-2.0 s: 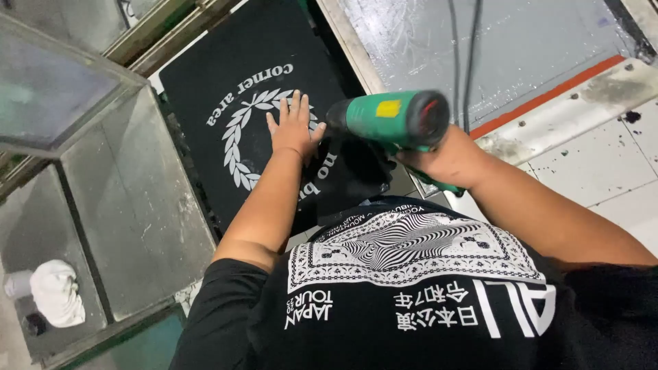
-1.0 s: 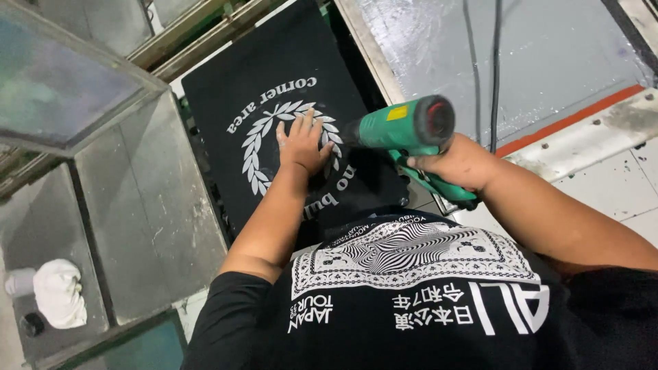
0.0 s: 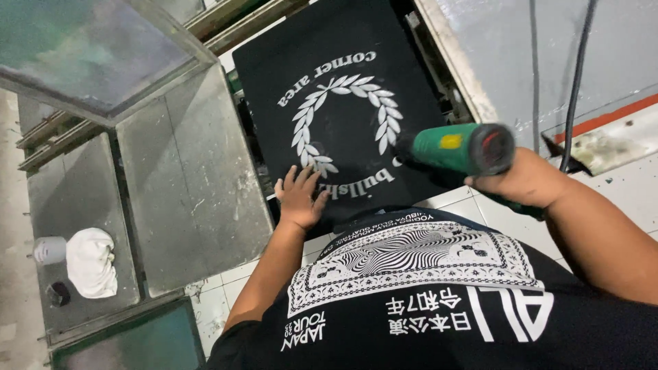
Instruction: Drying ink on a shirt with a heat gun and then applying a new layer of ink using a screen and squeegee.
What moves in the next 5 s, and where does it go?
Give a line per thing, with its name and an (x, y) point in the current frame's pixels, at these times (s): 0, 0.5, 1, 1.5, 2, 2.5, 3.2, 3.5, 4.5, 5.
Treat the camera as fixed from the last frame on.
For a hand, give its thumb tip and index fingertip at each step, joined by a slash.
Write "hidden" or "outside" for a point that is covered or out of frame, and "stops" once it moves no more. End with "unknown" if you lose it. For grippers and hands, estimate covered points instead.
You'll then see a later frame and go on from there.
green heat gun: (458, 148) (483, 177) (468, 199) (498, 165) (528, 153) (513, 157) (465, 190) (476, 178) (519, 146) (511, 142)
left hand: (327, 192)/(319, 172) (319, 202)/(301, 174) (325, 198)/(302, 172) (322, 196)/(301, 168) (319, 199)/(300, 178) (325, 205)/(309, 177) (328, 198)/(313, 176) (329, 197)/(316, 175) (326, 201)/(308, 180) (328, 205)/(309, 187)
right hand: (469, 183)/(473, 170) (487, 221)/(495, 212) (467, 228)/(483, 218) (485, 195)/(503, 176) (520, 177)/(529, 170) (499, 188)/(511, 168) (466, 221)/(476, 190) (480, 217)/(484, 191) (529, 185)/(521, 163) (532, 177)/(524, 153)

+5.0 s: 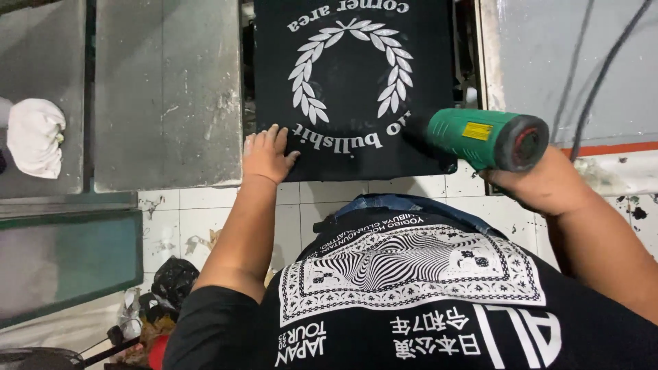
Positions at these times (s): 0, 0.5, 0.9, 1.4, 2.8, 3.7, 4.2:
green heat gun: (481, 139) (455, 149) (421, 145) (393, 87) (420, 55) (446, 61) (446, 91)
left hand: (296, 153)/(284, 129) (291, 148)/(281, 126) (299, 153)/(288, 123) (297, 155)/(286, 126) (297, 148)/(284, 123) (288, 152)/(270, 137) (290, 151)/(274, 134)
right hand: (486, 177)/(489, 154) (447, 187)/(467, 152) (403, 182)/(432, 164) (399, 119)/(409, 100) (442, 77)/(453, 58) (475, 79)/(476, 58) (469, 118)/(470, 94)

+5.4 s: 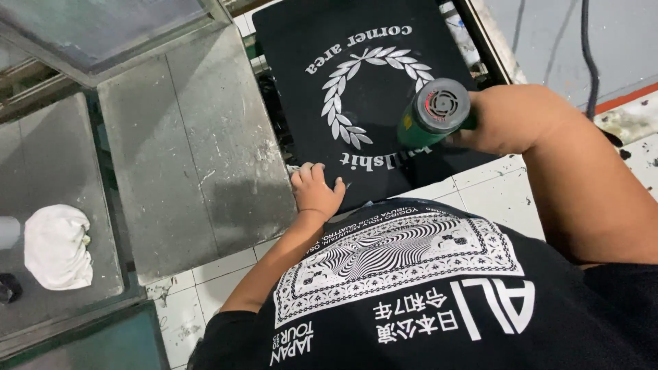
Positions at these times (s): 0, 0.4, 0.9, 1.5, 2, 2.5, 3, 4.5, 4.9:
green heat gun: (436, 115) (422, 135) (393, 144) (372, 145) (365, 142) (362, 135) (357, 135) (419, 116) (423, 99)
left hand: (339, 181)/(321, 167) (341, 181)/(322, 167) (338, 183)/(322, 169) (339, 183)/(324, 169) (341, 182)/(326, 170) (341, 183)/(325, 168) (342, 182)/(323, 164) (327, 182)/(314, 173) (326, 182)/(313, 175)
right hand: (445, 141)/(460, 118) (437, 159)/(438, 137) (413, 170)/(423, 149) (387, 166)/(400, 144) (384, 163)/(394, 135) (373, 157)/(390, 132) (368, 161)/(382, 128) (450, 120)/(438, 99) (456, 109)/(442, 89)

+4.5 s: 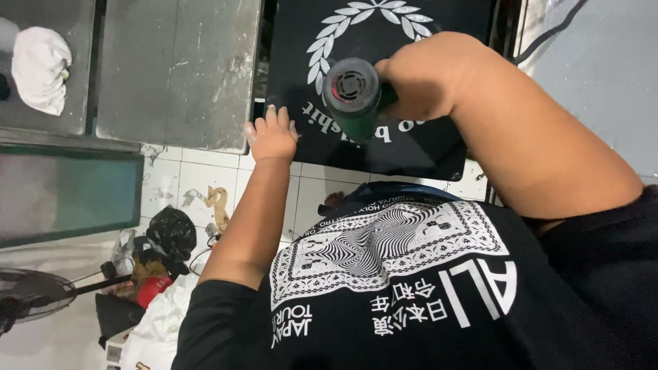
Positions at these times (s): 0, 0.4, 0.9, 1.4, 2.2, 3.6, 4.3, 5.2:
green heat gun: (356, 98) (367, 82) (354, 74) (311, 89) (266, 63) (333, 47) (322, 71) (339, 82)
left hand: (290, 124)/(283, 109) (289, 123)/(281, 111) (176, 105)/(230, 96) (223, 183)/(248, 184) (279, 110)/(245, 26) (344, 69)/(303, 9) (326, 92)/(275, 35) (337, 115)/(338, 51)
right hand: (379, 117)/(389, 89) (390, 108)/(398, 81) (368, 118)/(373, 70) (326, 119)/(333, 82) (279, 106)/(311, 73) (425, 80)/(429, 69) (401, 103)/(402, 107) (331, 134)/(353, 118)

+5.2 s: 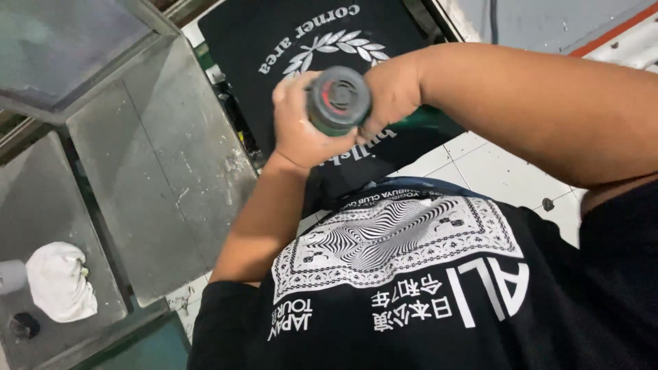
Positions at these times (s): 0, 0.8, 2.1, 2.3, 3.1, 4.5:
green heat gun: (339, 103) (337, 103) (438, 96) (468, 83) (509, 57) (366, 25)
left hand: (354, 129)/(325, 80) (310, 156)/(293, 102) (359, 124)/(352, 104) (346, 112)/(346, 105) (361, 101)/(358, 99) outside
right hand: (362, 145)/(366, 125) (354, 129)/(338, 114) (442, 131)/(423, 121) (464, 119)/(444, 110) (506, 106)/(486, 97) (376, 99)/(376, 71)

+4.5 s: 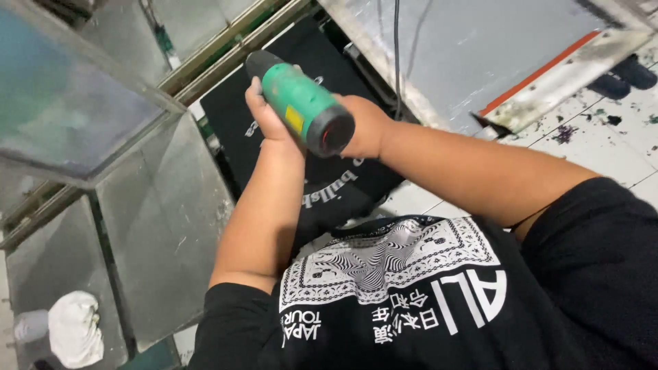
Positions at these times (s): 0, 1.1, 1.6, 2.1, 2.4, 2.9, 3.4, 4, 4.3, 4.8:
green heat gun: (301, 105) outside outside outside outside outside stops
screen printing frame with gray ink: (478, 49) (478, 49) (478, 49) (478, 49) (478, 49) (478, 49) (462, 24) (474, 24) (485, 14) outside
metal squeegee with orange blade: (550, 80) (550, 80) (550, 80) (550, 80) (550, 80) (550, 80) (531, 98) (554, 88) (566, 79) (610, 12)
left hand: (256, 83)/(293, 71) outside outside outside outside (522, 26)/(483, 21) (404, 137)/(381, 153) (408, 105)/(393, 126) (407, 95)/(399, 117) (375, 64)/(367, 99)
right hand: (325, 155)/(326, 133) (580, 27)/outside outside outside outside outside (569, 13)/(563, 16) outside/(578, 15) outside/(583, 11) outside

